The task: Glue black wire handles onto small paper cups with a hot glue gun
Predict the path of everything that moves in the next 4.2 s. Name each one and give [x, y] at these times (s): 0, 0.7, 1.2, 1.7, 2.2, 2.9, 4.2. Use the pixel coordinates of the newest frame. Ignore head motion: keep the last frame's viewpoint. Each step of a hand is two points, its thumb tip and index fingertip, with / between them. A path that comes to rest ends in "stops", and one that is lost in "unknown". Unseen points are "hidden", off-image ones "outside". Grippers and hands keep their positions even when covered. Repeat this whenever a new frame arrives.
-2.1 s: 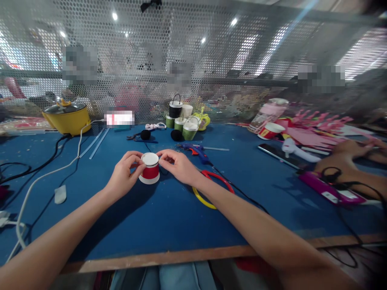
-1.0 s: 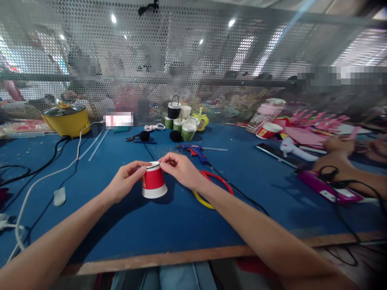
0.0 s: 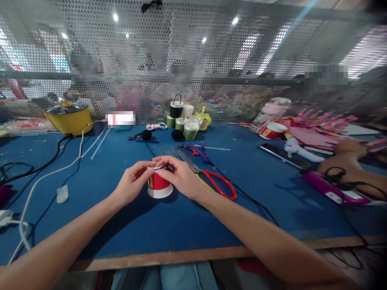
right hand: [158, 171]/[158, 169] [158, 170]/[159, 169] [158, 171]/[158, 168] [159, 171]/[158, 166] [158, 170]/[159, 168] [158, 172]/[159, 169] [164, 165]/[164, 161]

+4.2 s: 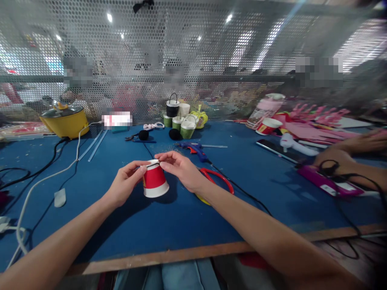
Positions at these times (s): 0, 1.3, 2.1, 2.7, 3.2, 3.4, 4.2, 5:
red and white paper cup with black wire: [155, 179] [155, 185] [152, 185] [149, 174] [146, 170] [146, 169] [145, 175] [146, 177]
blue hot glue gun: [192, 147] [192, 147] [192, 147] [192, 147] [192, 147] [195, 148] [183, 153] [188, 159]
left hand: [147, 167]/[151, 164] [147, 170]/[152, 168] [146, 168]/[150, 169] [151, 172]/[150, 163] [151, 179]/[143, 162] [151, 176]/[144, 159] [149, 180]/[146, 166] [149, 181]/[148, 168]
right hand: [161, 165]/[161, 161] [162, 165]/[165, 170] [159, 167]/[156, 166] [161, 165]/[162, 166] [201, 139]/[199, 143] [198, 155]/[199, 155] [186, 166]/[187, 169] [187, 170]/[206, 178]

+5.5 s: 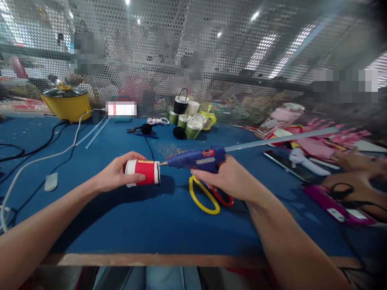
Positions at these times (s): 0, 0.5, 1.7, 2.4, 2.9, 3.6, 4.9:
right hand: [191, 171]/[206, 181] [189, 170]/[210, 183] [190, 166]/[199, 175] stops

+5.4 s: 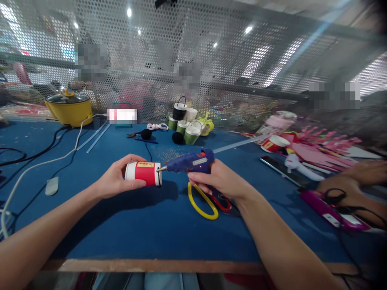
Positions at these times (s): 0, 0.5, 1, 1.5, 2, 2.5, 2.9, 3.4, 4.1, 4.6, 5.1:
red and white paper cup with black wire: [144, 174] [144, 175] [142, 172] [143, 174] [143, 173] [144, 173] [144, 173] [144, 173] [145, 172] [165, 174] [158, 168]
blue hot glue gun: [192, 163] [192, 163] [192, 165] [193, 162] [196, 160] [194, 164] [196, 160] [194, 163] [197, 155] [202, 149] [197, 153]
left hand: [145, 183]/[144, 164] [147, 182]/[144, 165] [145, 175]/[143, 162] [147, 179]/[143, 164] [147, 178]/[143, 164] [148, 180]/[144, 165] [148, 180]/[143, 164] [147, 181]/[143, 165] [145, 167]/[144, 164] [168, 171]/[170, 165] [163, 174]/[161, 156]
right hand: [187, 174]/[193, 183] [186, 174]/[191, 183] [186, 177]/[193, 185] [187, 174]/[194, 182] [189, 172]/[194, 179] [187, 175]/[197, 183] [188, 172]/[194, 180] [187, 173]/[194, 182] [189, 165]/[188, 173] [189, 157]/[187, 160] [185, 161]/[183, 167]

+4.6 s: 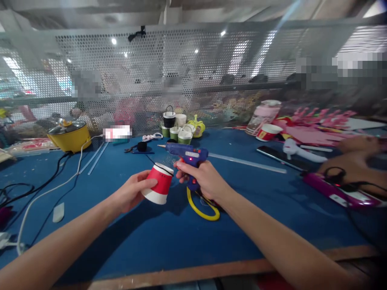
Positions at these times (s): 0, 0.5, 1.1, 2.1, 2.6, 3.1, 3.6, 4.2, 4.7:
red and white paper cup with black wire: [158, 183] [152, 178] [145, 177] [147, 178] stops
blue hot glue gun: [187, 154] [183, 158] [175, 168] [175, 169] [173, 173] [174, 172] [176, 169] stops
left hand: [159, 179]/[163, 174] [157, 183]/[154, 166] [150, 181]/[144, 167] [150, 182]/[146, 168] [151, 183]/[146, 168] [150, 182]/[146, 166] [150, 183]/[147, 168] stops
right hand: [176, 163]/[177, 166] [173, 168]/[174, 174] [169, 178]/[178, 188] [169, 180]/[176, 188] [168, 182]/[173, 189] [169, 181]/[173, 188] [170, 178]/[176, 187] stops

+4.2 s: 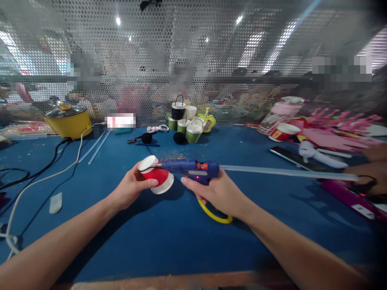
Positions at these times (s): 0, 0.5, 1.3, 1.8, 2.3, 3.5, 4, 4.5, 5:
red and white paper cup with black wire: [156, 175] [157, 176] [156, 176] [157, 177] [156, 176] [159, 182] [157, 183] [158, 187] [160, 190]
blue hot glue gun: [192, 168] [194, 166] [192, 170] [194, 164] [199, 152] [193, 152] [193, 155] stops
left hand: [158, 181]/[157, 163] [158, 183]/[158, 164] [159, 182]/[157, 163] [159, 183]/[158, 164] [158, 182]/[156, 164] [157, 188]/[160, 168] [157, 183]/[162, 169] [159, 189]/[164, 174] [159, 193]/[165, 178]
right hand: [183, 179]/[189, 188] [184, 176]/[191, 186] [182, 181]/[188, 190] [185, 173]/[193, 183] [191, 162]/[196, 169] [193, 154]/[201, 156] [167, 175]/[171, 179] [173, 171]/[175, 173] [175, 172]/[176, 175]

